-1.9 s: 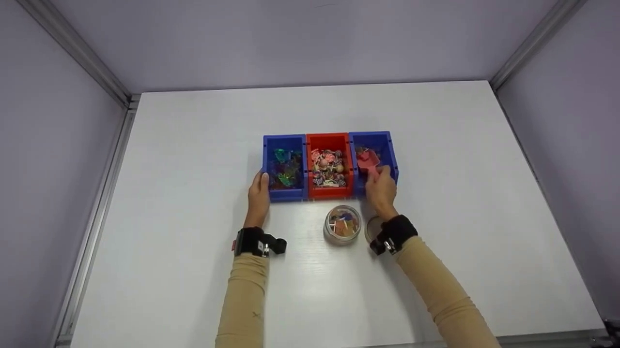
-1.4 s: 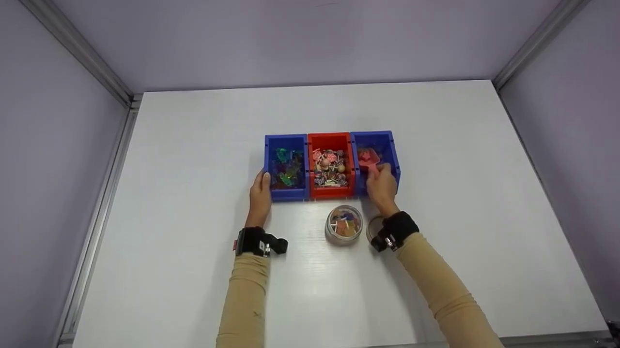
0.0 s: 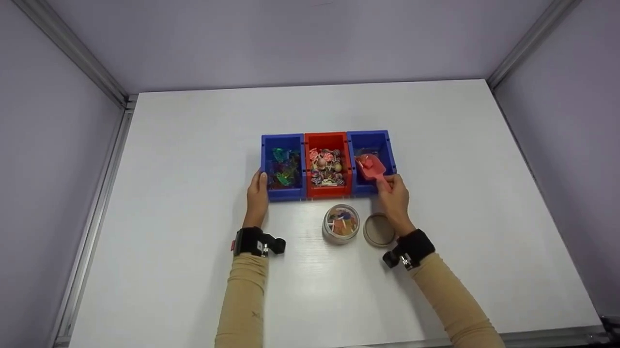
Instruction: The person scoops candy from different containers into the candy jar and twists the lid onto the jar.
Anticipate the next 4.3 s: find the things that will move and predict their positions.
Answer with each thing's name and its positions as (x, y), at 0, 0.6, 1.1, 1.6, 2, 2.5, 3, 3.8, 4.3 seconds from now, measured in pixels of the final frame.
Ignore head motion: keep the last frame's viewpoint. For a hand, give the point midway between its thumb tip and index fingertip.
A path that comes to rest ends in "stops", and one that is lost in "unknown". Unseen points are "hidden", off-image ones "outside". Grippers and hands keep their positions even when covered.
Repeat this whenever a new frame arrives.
pink plastic scoop: (374, 168) (377, 169) (376, 181) (369, 203) (371, 219) (372, 224) (366, 221) (347, 228) (355, 223)
right hand: (381, 180) (387, 181) (389, 192) (387, 212) (388, 224) (389, 227) (383, 225) (368, 230) (373, 225)

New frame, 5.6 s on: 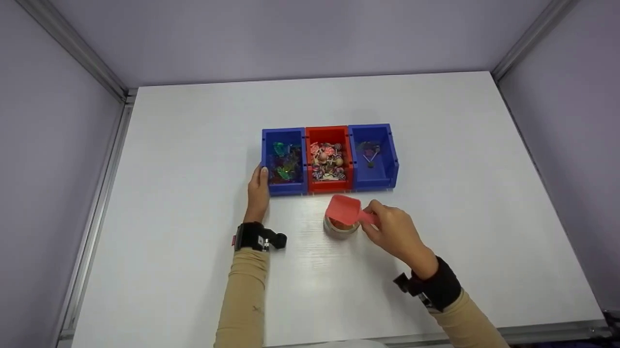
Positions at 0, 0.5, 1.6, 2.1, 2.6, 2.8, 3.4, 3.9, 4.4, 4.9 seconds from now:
pink plastic scoop: (346, 211) (354, 214) (382, 177) (382, 171) (376, 171) (375, 171) (375, 160) (376, 155) stops
right hand: (364, 218) (371, 221) (396, 185) (391, 175) (384, 172) (380, 172) (384, 166) (380, 163) (380, 159) (380, 158)

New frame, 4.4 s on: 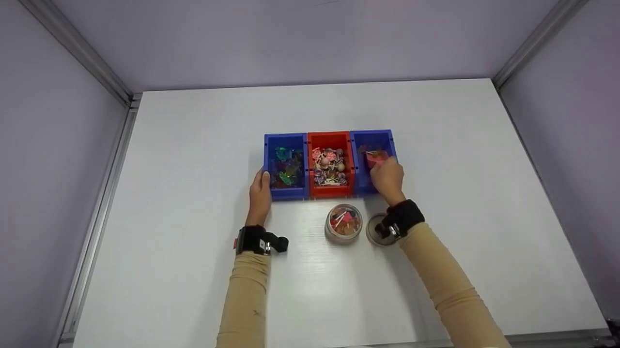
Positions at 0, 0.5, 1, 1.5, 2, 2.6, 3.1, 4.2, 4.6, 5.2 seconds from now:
pink plastic scoop: (377, 159) (377, 159) (377, 159) (377, 157) (377, 158) (377, 154) (380, 157) (384, 189) (377, 211) (374, 227)
left hand: (267, 168) (267, 169) (267, 169) (268, 169) (268, 168) (267, 169) (267, 168) (267, 170) (273, 184) (342, 220)
right hand: (382, 165) (382, 164) (382, 165) (383, 165) (382, 164) (383, 166) (387, 171) (399, 201) (394, 221) (393, 236)

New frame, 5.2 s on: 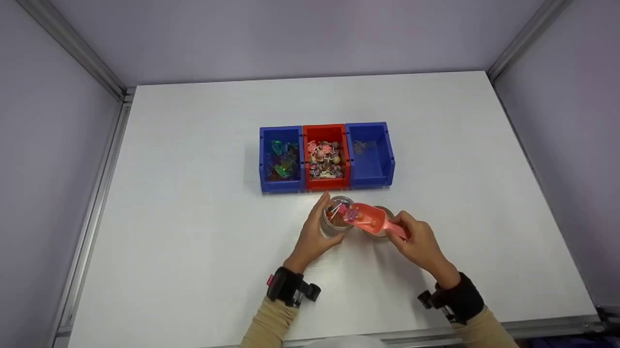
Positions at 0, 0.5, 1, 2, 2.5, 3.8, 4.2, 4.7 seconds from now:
pink plastic scoop: (369, 218) (368, 220) (369, 220) (376, 201) (376, 173) (363, 155) (363, 154) (364, 149)
right hand: (388, 227) (383, 229) (384, 225) (392, 209) (384, 179) (366, 166) (367, 164) (368, 159)

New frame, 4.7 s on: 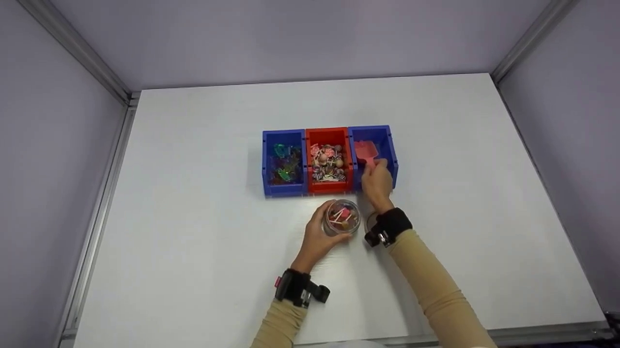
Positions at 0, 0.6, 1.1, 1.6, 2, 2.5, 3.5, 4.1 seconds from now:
pink plastic scoop: (367, 153) (370, 149) (377, 158) (374, 186) (367, 207) (364, 205) (379, 179) (376, 169)
clear candy jar: (342, 217) (341, 218) (342, 212) (342, 205) stops
left hand: (344, 215) (344, 215) (344, 209) (344, 201) stops
right hand: (371, 163) (375, 162) (385, 173) (390, 200) (386, 217) (383, 213) (393, 188) (383, 173)

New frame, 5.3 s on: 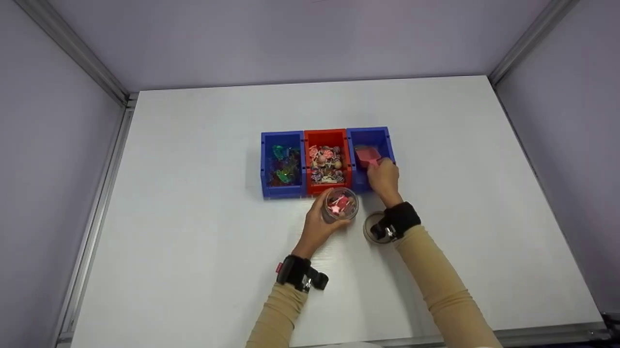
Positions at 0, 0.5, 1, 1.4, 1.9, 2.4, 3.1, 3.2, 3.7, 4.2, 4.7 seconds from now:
pink plastic scoop: (368, 157) (369, 156) (368, 155) (369, 153) (371, 154) (375, 160) (368, 194) (365, 199) (358, 208) (355, 206) (360, 204)
right hand: (374, 165) (373, 164) (373, 163) (374, 163) (378, 167) (384, 175) (382, 210) (379, 214) (374, 219) (371, 214) (376, 211)

